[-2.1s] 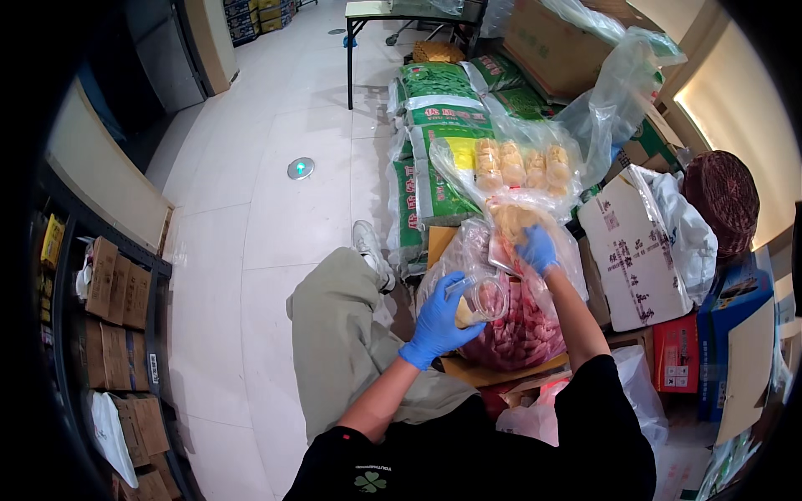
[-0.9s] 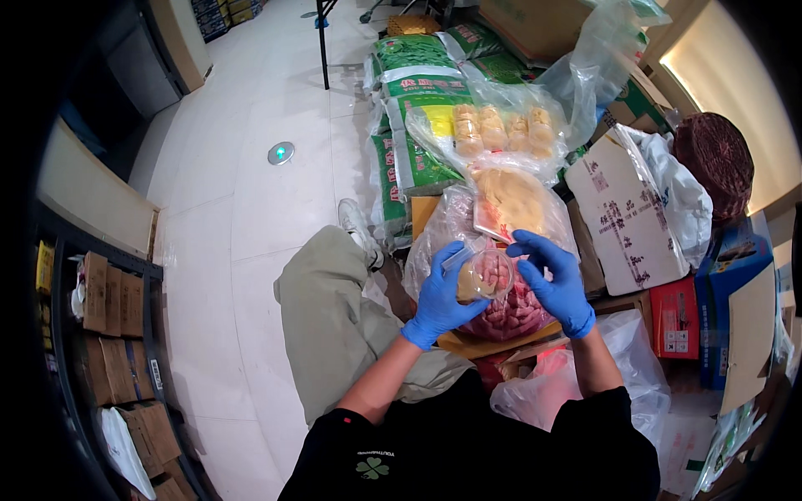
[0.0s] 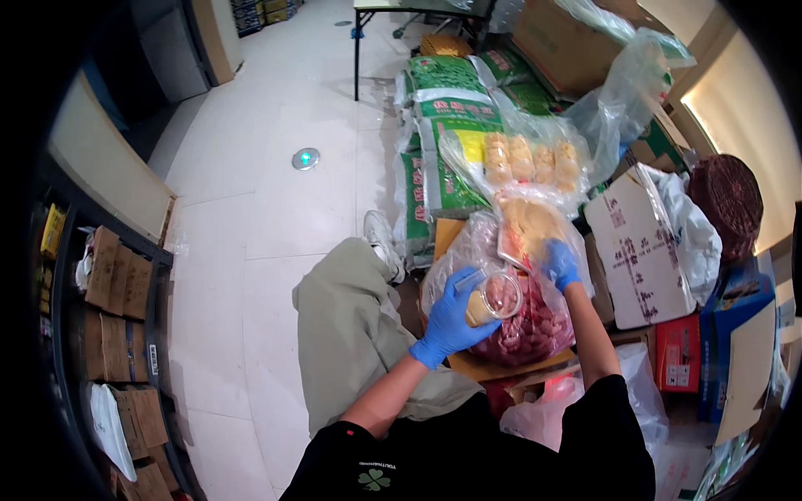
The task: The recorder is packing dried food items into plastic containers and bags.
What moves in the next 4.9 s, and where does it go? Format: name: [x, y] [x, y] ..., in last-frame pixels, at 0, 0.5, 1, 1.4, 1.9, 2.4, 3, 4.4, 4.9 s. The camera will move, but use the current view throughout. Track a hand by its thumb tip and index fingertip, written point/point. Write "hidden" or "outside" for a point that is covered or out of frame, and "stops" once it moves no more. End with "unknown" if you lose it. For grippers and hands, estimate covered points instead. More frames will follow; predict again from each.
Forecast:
clear plastic jar: [491, 301] [492, 296] [507, 303] [510, 307] [502, 309] [499, 304] [498, 302] [505, 316] [505, 324]
clear plastic lid: [471, 279] [472, 276] [491, 281] [496, 286] [480, 289] [479, 283] [482, 280] [497, 291] [495, 301]
dried yellow slice: hidden hidden [564, 274] [560, 299] [501, 310] hidden hidden hidden hidden
dried yellow slice: hidden hidden hidden hidden hidden hidden hidden [528, 308] [511, 319]
left hand: [495, 317]/[480, 271] [496, 314]/[481, 268] [510, 320]/[501, 274] [511, 325]/[503, 281] [504, 322]/[491, 274] [502, 315]/[490, 270] [500, 319]/[490, 271] [514, 331]/[514, 285] [510, 338]/[510, 293]
right hand: [544, 253]/[543, 243] [555, 249]/[561, 241] [569, 262]/[564, 262] [566, 301]/[562, 284] [551, 281]/[543, 268] [563, 284]/[557, 273] [551, 256]/[556, 245] [529, 315]/[530, 300] [520, 320]/[517, 309]

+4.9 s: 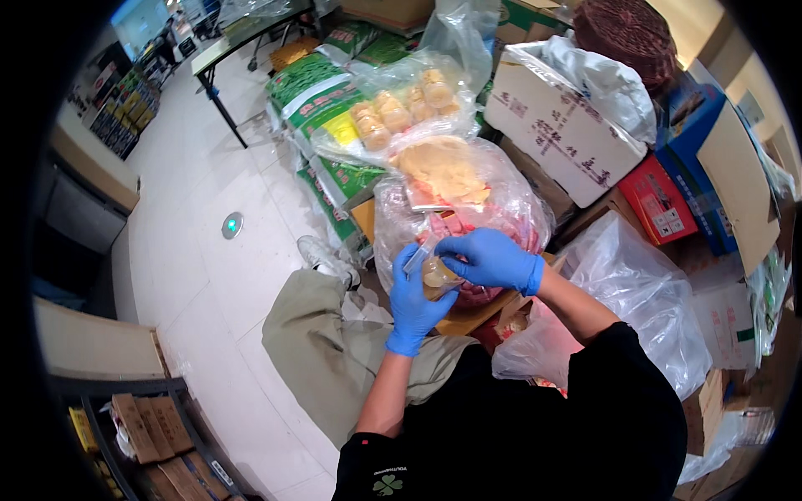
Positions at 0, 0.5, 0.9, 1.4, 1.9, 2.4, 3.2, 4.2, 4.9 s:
clear plastic jar: [439, 274] [412, 266] [412, 264] [402, 258] [334, 266] [291, 320] [286, 331] [309, 306] [317, 326]
clear plastic lid: [416, 259] [381, 260] [382, 258] [375, 254] [311, 254] [254, 310] [257, 323] [286, 294] [284, 311]
dried yellow slice: [437, 268] [412, 267] [413, 265] hidden hidden hidden hidden hidden hidden
left hand: [455, 282]/[423, 244] [430, 275]/[389, 246] [430, 274]/[389, 245] [420, 271]/[375, 241] [358, 277]/[292, 249] [300, 327]/[252, 320] [308, 341]/[256, 332] [330, 321]/[281, 307] [340, 334]/[281, 306]
right hand: [445, 264]/[439, 254] [474, 206]/[468, 200] [495, 190]/[488, 187] [491, 193]/[488, 193] [382, 298]/[339, 279] [315, 346]/[287, 324] [281, 310]/[277, 305] [312, 309]/[305, 300] [353, 295]/[297, 330]

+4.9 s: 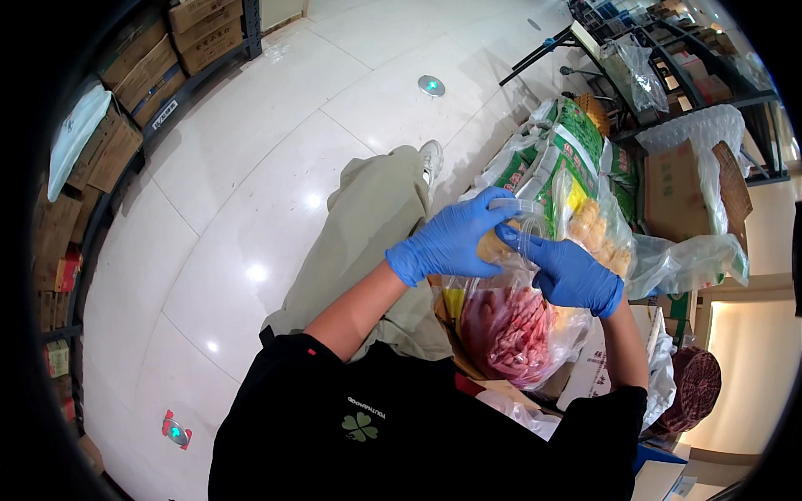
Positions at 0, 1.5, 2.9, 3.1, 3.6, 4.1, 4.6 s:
clear plastic jar: [506, 242] [537, 281] [516, 266] [514, 268] [519, 283] [527, 296] [518, 281]
clear plastic lid: [515, 208] [550, 252] [515, 237] [513, 238] [519, 257] [526, 268] [523, 256]
dried yellow slice: hidden hidden hidden hidden [566, 324] [572, 302] [522, 275]
left hand: [499, 264]/[522, 205] [521, 292]/[529, 239] [510, 286]/[525, 237] [508, 289]/[524, 240] [512, 299]/[533, 255] [516, 312]/[538, 267] [512, 296]/[534, 250]
right hand: [545, 273]/[502, 223] [591, 332]/[587, 338] [552, 311]/[557, 306] [560, 310]/[564, 308] [570, 327]/[574, 319] [571, 303]/[579, 288] [532, 304]/[528, 281]

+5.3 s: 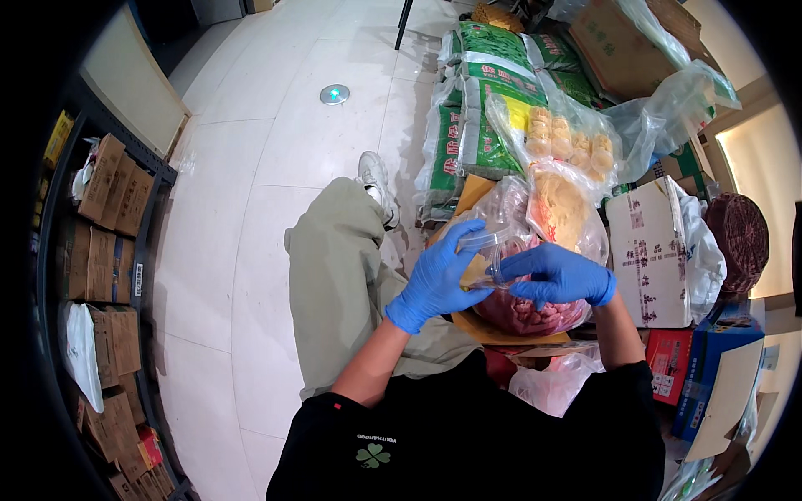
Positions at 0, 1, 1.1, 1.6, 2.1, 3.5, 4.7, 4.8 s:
clear plastic jar: [481, 267] [473, 263] [478, 260] [487, 259] [500, 259] [478, 256] [435, 265] [434, 262]
clear plastic lid: [482, 238] [465, 236] [469, 233] [469, 233] [487, 234] [463, 230] [421, 238] [419, 234]
left hand: [488, 284]/[488, 232] [478, 279]/[478, 233] [480, 276]/[475, 226] [492, 278]/[484, 225] [501, 279]/[498, 226] [487, 274]/[468, 219] [446, 280]/[422, 234] [441, 278]/[418, 233]
right hand: [512, 293]/[495, 275] [487, 282]/[476, 276] [497, 279]/[483, 276] [581, 260]/[580, 259] [562, 260]/[571, 249] [497, 242]/[495, 224] [445, 265]/[436, 257] [448, 260]/[442, 248]

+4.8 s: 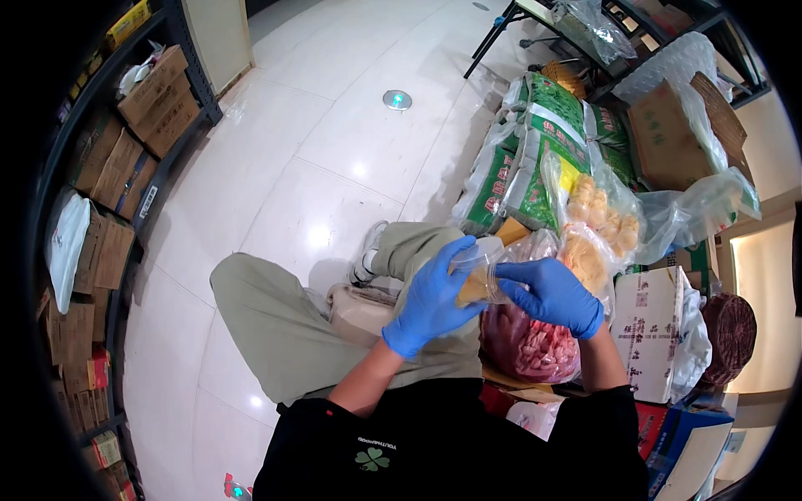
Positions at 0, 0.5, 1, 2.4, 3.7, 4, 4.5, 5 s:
clear plastic jar: [481, 282] [483, 282] [493, 279] [475, 263] [476, 270] stops
clear plastic lid: [476, 253] [483, 256] [489, 249] [472, 236] [471, 244] stops
left hand: [481, 299]/[477, 252] [479, 297]/[482, 251] [495, 295]/[497, 242] [476, 282]/[469, 229] [478, 287]/[474, 241] stops
right hand: [503, 283]/[496, 271] [495, 286]/[488, 271] [512, 271]/[509, 265] [482, 263]/[488, 256] [491, 266]/[497, 263] [487, 264]/[494, 263] [491, 265]/[492, 256] [490, 270]/[488, 266]

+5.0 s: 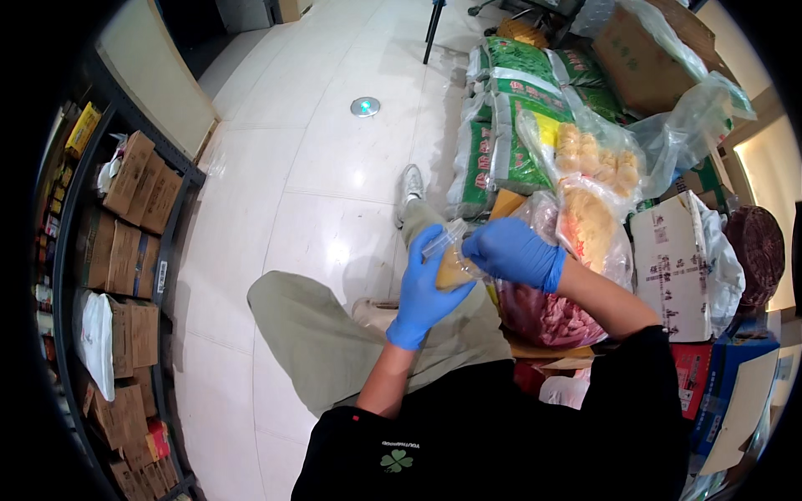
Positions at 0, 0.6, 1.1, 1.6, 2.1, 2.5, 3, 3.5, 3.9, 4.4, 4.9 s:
clear plastic jar: [457, 267] [474, 268] [501, 279] [504, 282] [509, 286] [518, 285] [558, 292] [555, 303] [558, 296] [554, 300] [545, 298]
clear plastic lid: [444, 239] [453, 244] [483, 255] [489, 258] [495, 260] [505, 258] [552, 265] [559, 271] [557, 266] [556, 269] [547, 269]
dried yellow slice: hidden hidden hidden hidden hidden [595, 269] [623, 295] [580, 298] [571, 296] [561, 300] [550, 295]
left hand: [471, 278]/[449, 231] [481, 286]/[465, 237] [504, 297]/[493, 249] [507, 301]/[500, 252] [512, 307]/[508, 257] [518, 306]/[517, 258] [554, 310]/[564, 261] [549, 326]/[566, 274] [548, 320]/[563, 266] [547, 319]/[562, 265] [544, 319]/[556, 266]
right hand: [476, 258]/[473, 254] [603, 297]/[597, 295] [570, 240]/[582, 224] [584, 238]/[588, 235] [584, 252]/[588, 251] [603, 261]/[605, 264] [636, 301]/[640, 300] [588, 306]/[587, 287] [584, 307]/[590, 277] [582, 302]/[581, 294] [567, 309]/[565, 295]

